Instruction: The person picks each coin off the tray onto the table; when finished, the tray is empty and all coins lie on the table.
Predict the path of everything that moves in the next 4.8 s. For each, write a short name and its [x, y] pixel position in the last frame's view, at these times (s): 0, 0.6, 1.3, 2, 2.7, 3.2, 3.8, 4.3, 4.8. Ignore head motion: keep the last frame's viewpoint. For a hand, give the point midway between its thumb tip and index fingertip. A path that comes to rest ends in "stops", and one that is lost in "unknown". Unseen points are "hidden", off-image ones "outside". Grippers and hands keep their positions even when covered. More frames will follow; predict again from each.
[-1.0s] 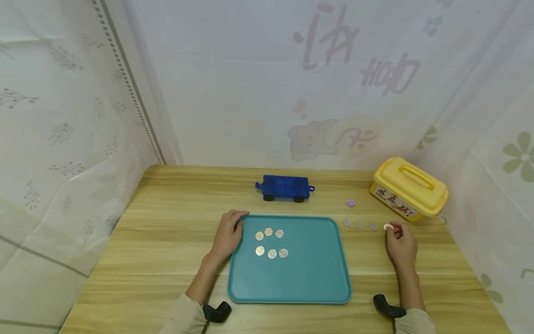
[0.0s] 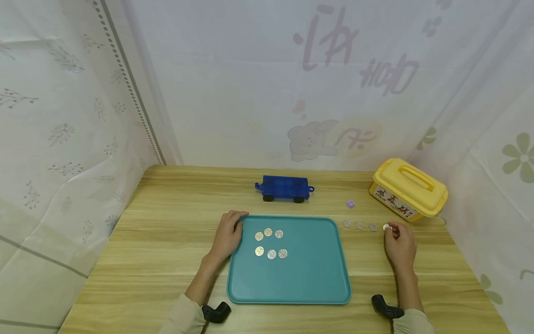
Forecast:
right hand: [387, 227] [385, 228] [386, 226] [387, 226] [382, 227] [341, 225] [295, 236] [274, 252] [274, 254]

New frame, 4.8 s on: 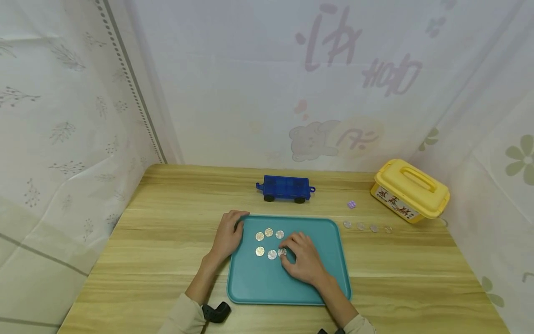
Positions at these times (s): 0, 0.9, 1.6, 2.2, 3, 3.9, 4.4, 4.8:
metal coin: [282, 252] [283, 250] [283, 248] [283, 248] [314, 229] [403, 228] stops
right hand: [275, 255] [275, 254] [275, 251] [275, 251] [310, 229] [402, 227] [406, 230] [404, 232]

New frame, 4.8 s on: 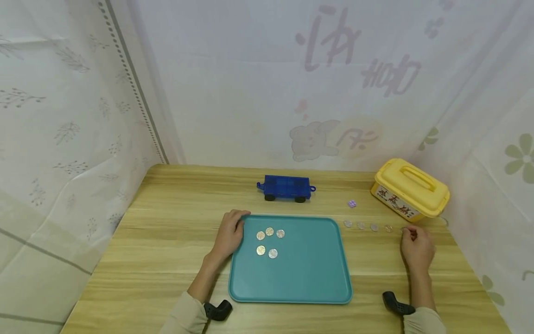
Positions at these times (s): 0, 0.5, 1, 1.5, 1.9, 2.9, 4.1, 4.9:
right hand: [404, 230] [404, 229] [407, 229] [410, 230] [412, 230] [317, 222] [272, 234] [272, 235]

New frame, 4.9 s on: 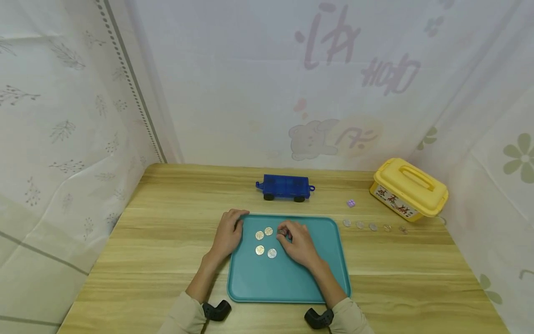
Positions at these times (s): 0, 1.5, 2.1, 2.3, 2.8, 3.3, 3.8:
metal coin: [281, 231] [284, 228] [322, 228] [335, 231] [349, 237] stops
right hand: [271, 235] [276, 231] [317, 229] [330, 230] [345, 235] stops

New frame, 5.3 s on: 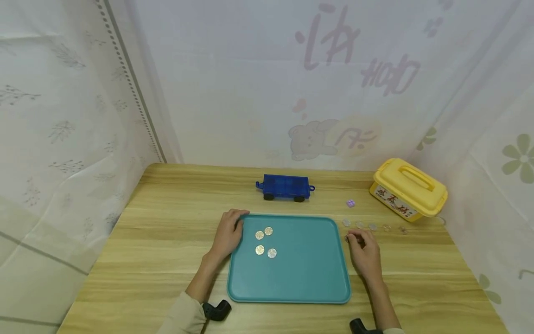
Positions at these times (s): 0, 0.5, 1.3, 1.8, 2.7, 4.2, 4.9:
metal coin: [272, 253] [272, 253] [272, 253] [273, 252] [276, 247] [316, 231] [365, 238]
right hand: [344, 235] [313, 235] [266, 253] [267, 254] [267, 251] [312, 232] [361, 238]

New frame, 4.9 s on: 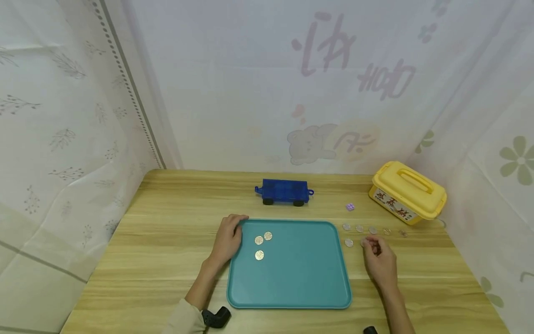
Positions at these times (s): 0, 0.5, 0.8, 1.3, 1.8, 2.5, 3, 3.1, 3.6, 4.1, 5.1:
right hand: [361, 242] [360, 244] [359, 244] [359, 244] [360, 244] [352, 240] [302, 244] [291, 246] [254, 253] [250, 258] [252, 257]

